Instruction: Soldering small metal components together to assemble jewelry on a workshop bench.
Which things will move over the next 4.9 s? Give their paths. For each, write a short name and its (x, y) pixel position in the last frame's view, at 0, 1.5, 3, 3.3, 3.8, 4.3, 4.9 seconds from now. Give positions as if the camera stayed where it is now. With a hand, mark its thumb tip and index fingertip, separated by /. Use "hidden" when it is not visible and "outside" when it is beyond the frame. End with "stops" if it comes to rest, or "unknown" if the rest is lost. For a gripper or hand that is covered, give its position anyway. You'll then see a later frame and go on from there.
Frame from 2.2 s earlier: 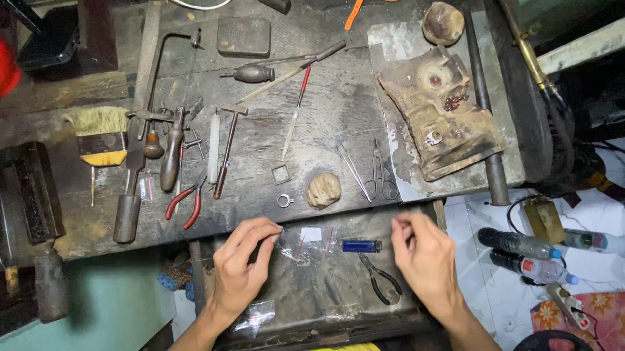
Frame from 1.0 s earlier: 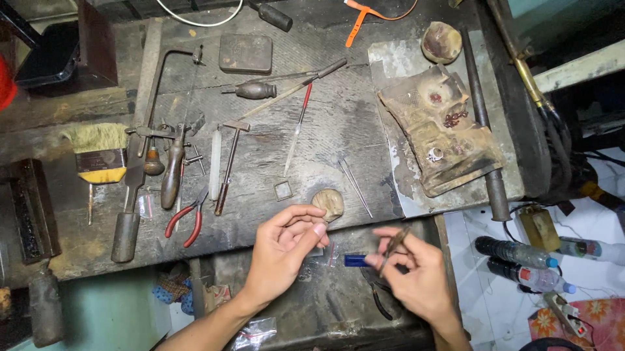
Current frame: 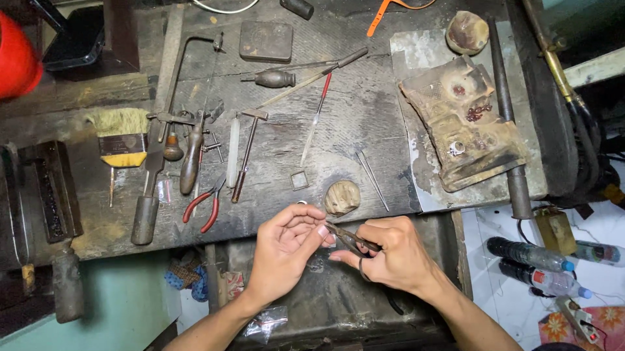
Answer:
small metal scissors: (350, 241) (315, 240) (341, 242) (338, 244) (343, 252) (346, 261) (348, 263)
small pale scrap of solder: (323, 223) hidden (280, 207) stops
left hand: (327, 231)/(322, 219) (276, 217)/(284, 213) (315, 233)/(317, 228) (312, 236)/(317, 231) (318, 242)/(322, 231) (320, 234)/(323, 228) (319, 237)/(324, 233)
right hand: (330, 259)/(373, 256) (307, 260)/(335, 254) (325, 251)/(360, 250) (340, 251)/(366, 249) (322, 266)/(368, 265) (322, 278)/(359, 279) (323, 281)/(362, 278)

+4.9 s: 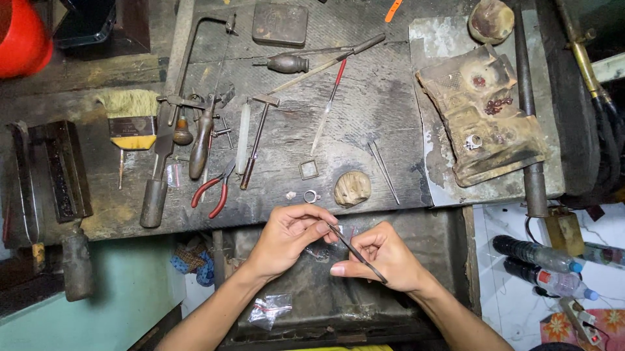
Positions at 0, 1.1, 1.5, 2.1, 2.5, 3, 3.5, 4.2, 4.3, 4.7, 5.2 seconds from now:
small metal scissors: (357, 253) (352, 255) (376, 262) (413, 189) (396, 158) (381, 134) stops
steel tweezers: (385, 172) (385, 172) (385, 172) (385, 172) (385, 172) (385, 172) (396, 189) (429, 212) stops
silver ring: (311, 196) (311, 196) (311, 196) (311, 196) (311, 196) (311, 196) (311, 196) (314, 200) (314, 201) (310, 188) (299, 182)
left hand: (329, 227)/(334, 222) (328, 227)/(331, 223) (300, 205)/(302, 198) (289, 206)/(299, 203) (297, 214)/(298, 207) (297, 216)/(296, 196) (309, 218)/(307, 194) (317, 212)/(310, 195) (317, 212)/(313, 194) (309, 205)/(308, 193) (304, 195)/(305, 189)
right hand: (331, 270)/(371, 270) (329, 270)/(371, 266) (344, 270)/(389, 257) (391, 199)/(416, 192) (377, 175)/(405, 163) (388, 156)/(391, 143) (402, 202)/(399, 184) (423, 217)/(428, 216) stops

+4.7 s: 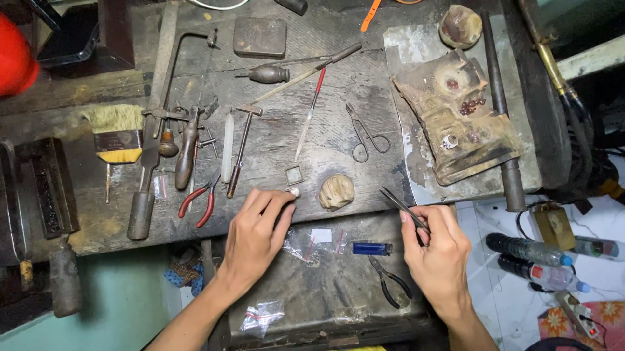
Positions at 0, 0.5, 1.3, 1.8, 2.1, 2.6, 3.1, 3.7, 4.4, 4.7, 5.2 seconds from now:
steel tweezers: (405, 210) (402, 212) (403, 203) (324, 234) (309, 224) (306, 221) (305, 220) (300, 197) (295, 187) stops
silver ring: (294, 193) (282, 187) (264, 178) stops
left hand: (293, 209)/(292, 198) (288, 200)/(289, 194) (263, 186)/(260, 171) (250, 177)/(247, 168) (253, 179)/(249, 170) (256, 179)/(252, 172) stops
right hand: (406, 216)/(410, 214) (403, 217)/(406, 216) (402, 208)/(403, 205) (327, 241)/(329, 234) (318, 230)/(318, 223) (315, 226)/(311, 222) (315, 220)/(311, 218) (309, 202)/(308, 202) (302, 192)/(302, 192) stops

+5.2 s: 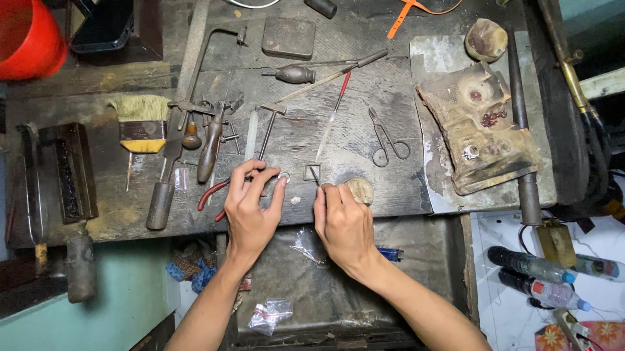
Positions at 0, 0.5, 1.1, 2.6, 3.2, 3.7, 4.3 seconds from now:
steel tweezers: (318, 183) (332, 201) (490, 194) (492, 189) (398, 195) stops
brass soldering torch: (571, 78) (571, 78) (571, 78) (571, 78) (571, 78) (581, 77) (593, 229)
left hand: (282, 178)/(277, 172) (281, 178)/(277, 171) (283, 176)/(282, 169) (284, 176)/(282, 169) (279, 176)/(278, 169) (279, 177)/(278, 168) (554, 307)/(553, 273)
right hand: (321, 190)/(321, 190) (339, 207)/(340, 204) (497, 198)/(496, 197) (494, 190)/(497, 187) (544, 142)/(540, 140) (583, 98)/(609, 115) (531, 309)/(532, 304)

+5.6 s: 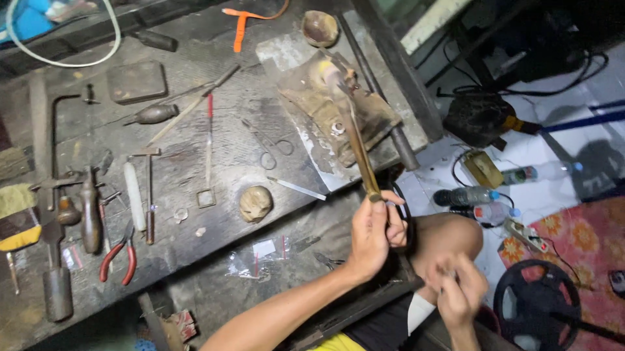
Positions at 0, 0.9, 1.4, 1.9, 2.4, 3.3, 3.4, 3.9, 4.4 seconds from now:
brass soldering torch: (359, 151) (342, 161) (342, 153) (362, 169) (407, 171) (395, 192) stops
blue lighter: hidden hidden hidden (455, 255) (485, 223) hidden hidden hidden (371, 165)
left hand: (380, 205)/(400, 203) (386, 202)/(398, 206) (388, 184)/(375, 210) (402, 205)/(404, 211) (421, 226)/(403, 200) (419, 247)/(407, 228) (419, 248)/(408, 229) (416, 248)/(406, 231) (418, 252)/(408, 235)
right hand: (435, 272)/(431, 271) (405, 231)/(402, 230) (401, 234)/(398, 232) (427, 240)/(441, 229) (476, 209)/(467, 208) (370, 153)/(383, 157) (366, 152)/(375, 155) (361, 151)/(375, 163) (363, 175)/(365, 141)

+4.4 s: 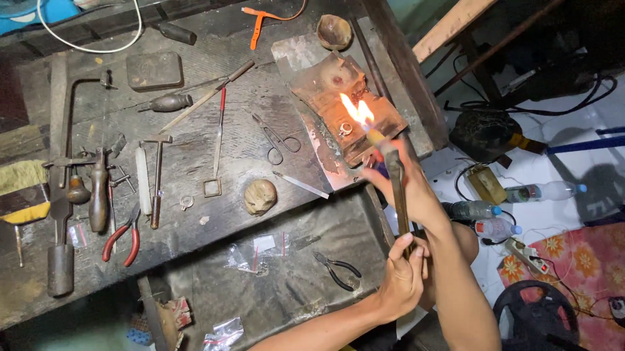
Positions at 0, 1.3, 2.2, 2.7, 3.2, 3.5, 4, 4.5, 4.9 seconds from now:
blue lighter: (376, 166) (348, 230) stops
left hand: (417, 254)/(409, 236) (426, 264)/(388, 229) (273, 145)/(262, 140) (277, 206)/(270, 197) (296, 258)/(300, 249) (292, 258)/(292, 248) (287, 259)/(288, 247) (285, 259)/(286, 244) (281, 257)/(282, 243)
right hand: (368, 174)/(373, 141) (403, 241)/(406, 230) (414, 240)/(422, 237) (417, 245)/(423, 240) (412, 245)/(418, 240) stops

